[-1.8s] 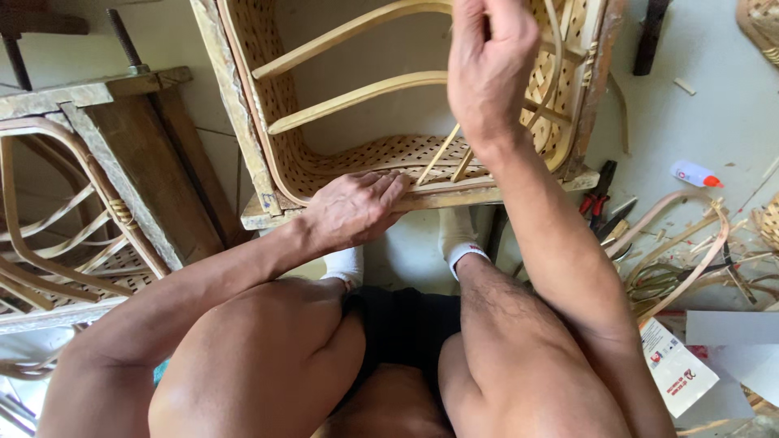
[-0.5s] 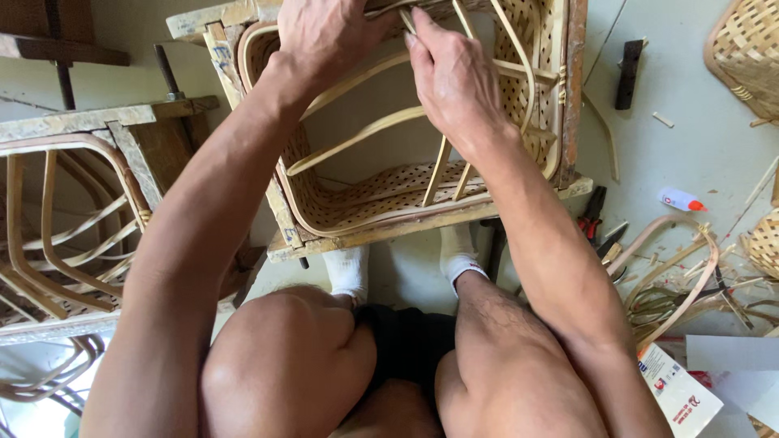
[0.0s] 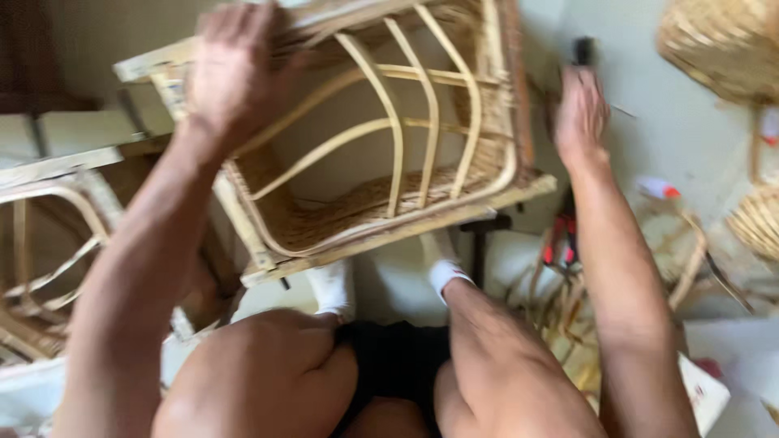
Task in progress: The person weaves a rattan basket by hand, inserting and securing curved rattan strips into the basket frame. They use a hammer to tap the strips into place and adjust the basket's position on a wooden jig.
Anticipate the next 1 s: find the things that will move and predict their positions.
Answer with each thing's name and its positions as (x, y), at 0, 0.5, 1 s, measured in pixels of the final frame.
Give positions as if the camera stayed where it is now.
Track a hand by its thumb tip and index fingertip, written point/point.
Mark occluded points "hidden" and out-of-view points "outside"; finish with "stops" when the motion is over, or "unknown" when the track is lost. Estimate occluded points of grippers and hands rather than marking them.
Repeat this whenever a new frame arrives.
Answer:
woven rattan basket in wooden jig: (353, 128) (353, 122) (376, 116)
thin curved rattan strip: hidden (529, 165) (369, 186)
left hand: (301, 59)/(275, 28) (333, 115)/(310, 67) (372, 250)/(365, 215)
right hand: (560, 91)/(563, 64) (519, 31)/(507, 9) (337, 64)/(327, 61)

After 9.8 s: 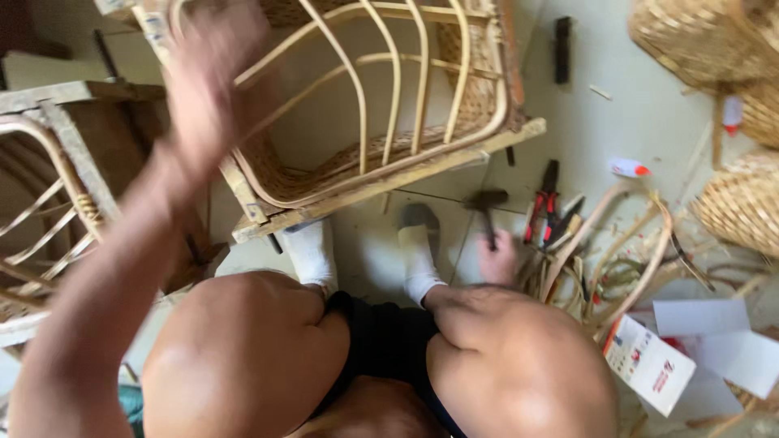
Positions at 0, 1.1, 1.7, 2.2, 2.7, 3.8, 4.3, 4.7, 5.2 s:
woven rattan basket in wooden jig: (341, 85) (356, 74) (342, 90) (347, 91) (367, 78) (336, 68) (334, 63) (346, 66) (334, 66)
ball-peen hammer: (488, 219) (426, 208) (477, 206) (428, 211) (467, 147) (293, 195) (234, 64) outside outside
left hand: (264, 52)/(280, 29) (318, 217)/(319, 178) (338, 221)/(336, 178) (335, 218)/(330, 185) (317, 225)/(308, 191) (203, 188)/(236, 162) (254, 178)/(228, 154) (268, 164)/(192, 117) (249, 150)/(167, 108)
right hand: (517, 255)/(515, 254) (435, 215)/(431, 190) (481, 211)/(481, 202) (450, 223)/(442, 204) (471, 155)/(465, 172) (309, 205)/(296, 184) (240, 79)/(260, 73) outside outside

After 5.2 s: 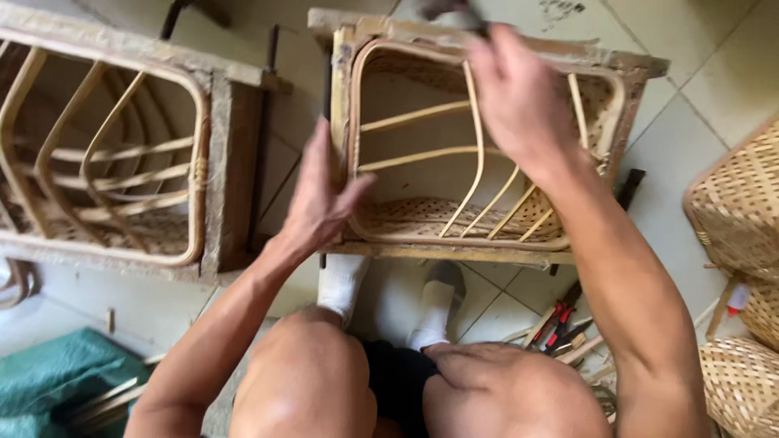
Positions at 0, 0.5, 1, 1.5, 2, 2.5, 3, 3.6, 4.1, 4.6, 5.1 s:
woven rattan basket in wooden jig: (481, 144) (486, 151) (478, 152) (458, 155) (459, 139) (443, 137) (461, 138) (465, 139) (459, 123) (474, 135) (484, 132)
ball-peen hammer: (476, 24) (519, 56) (628, 85) (659, 119) (629, 202) (628, 207) (554, 301) (605, 276) (628, 284) (463, 254) (462, 184)
left hand: (364, 172)/(320, 110) outside (487, 15)/(459, 19) (522, 39)/(516, 29) unknown
right hand: (474, 46)/(467, 59) (526, 74)/(521, 77) (616, 106)/(606, 121) (664, 131)/(658, 129) (626, 213)/(623, 211) (629, 220)/(619, 222) (548, 314)/(558, 298) (586, 283)/(587, 284) (609, 288)/(602, 287) (473, 263)/(470, 248) (458, 191)/(459, 217)

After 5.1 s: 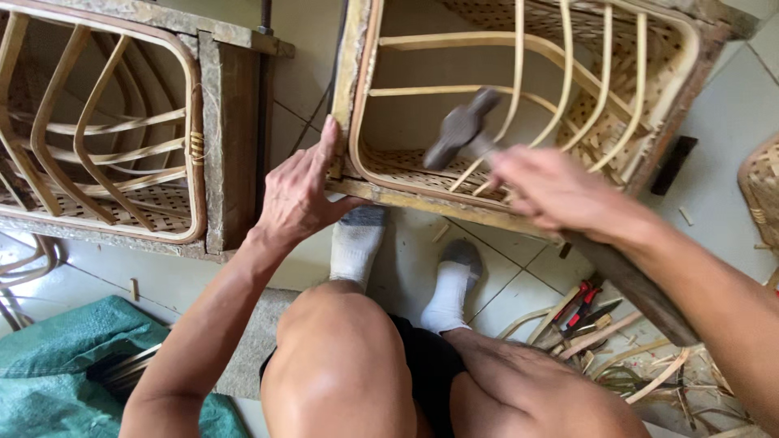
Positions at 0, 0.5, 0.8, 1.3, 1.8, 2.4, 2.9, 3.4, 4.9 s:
woven rattan basket in wooden jig: (517, 97) (510, 98) (483, 91) (475, 106) (500, 121) (485, 97) (574, 106) (545, 87) (587, 63)
ball-peen hammer: (493, 156) (495, 181) (634, 219) (570, 227) (613, 289) (549, 258) outside (559, 163) (510, 120)
left hand: (359, 203)/(324, 115) (367, 197)/(335, 112) (401, 204)/(431, 172) (413, 217)/(426, 183) (388, 222)/(398, 184) outside (445, 102)/(429, 75) (425, 138)/(417, 89) (451, 141)/(425, 84)
right hand: (489, 164)/(488, 192) (508, 183)/(504, 209) (636, 232)/(612, 244) (577, 237)/(566, 252) (612, 300)/(596, 294) (540, 268)/(533, 251) (777, 135)/(749, 145) (556, 160)/(510, 164) (510, 134)/(519, 139)

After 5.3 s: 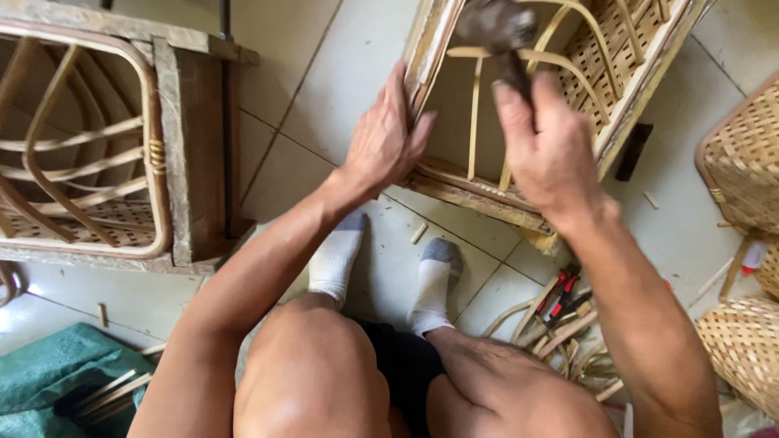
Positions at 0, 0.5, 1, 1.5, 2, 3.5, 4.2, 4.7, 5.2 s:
woven rattan basket in wooden jig: (536, 73) (539, 66) (538, 70) (534, 63) (542, 61) (532, 93) (522, 99) (517, 121) (529, 119)
ball-peen hammer: (514, 73) (484, 78) outside outside hidden (447, 151) (486, 159) (548, 254) (581, 286)
left hand: (429, 112)/(394, 55) (426, 100)/(399, 42) (430, 75)/(405, 37) (428, 78)/(406, 42) (429, 84)/(408, 35) (390, 195)/(370, 131) (359, 158)/(368, 138) (415, 199)/(435, 157) (429, 221)/(446, 186)
right hand: (510, 95)/(515, 110) (476, 99)/(481, 87) (504, 6)/(501, 9) outside outside (459, 172)/(450, 150) (491, 183)/(486, 152) (535, 264)/(531, 242) (553, 285)/(569, 269)

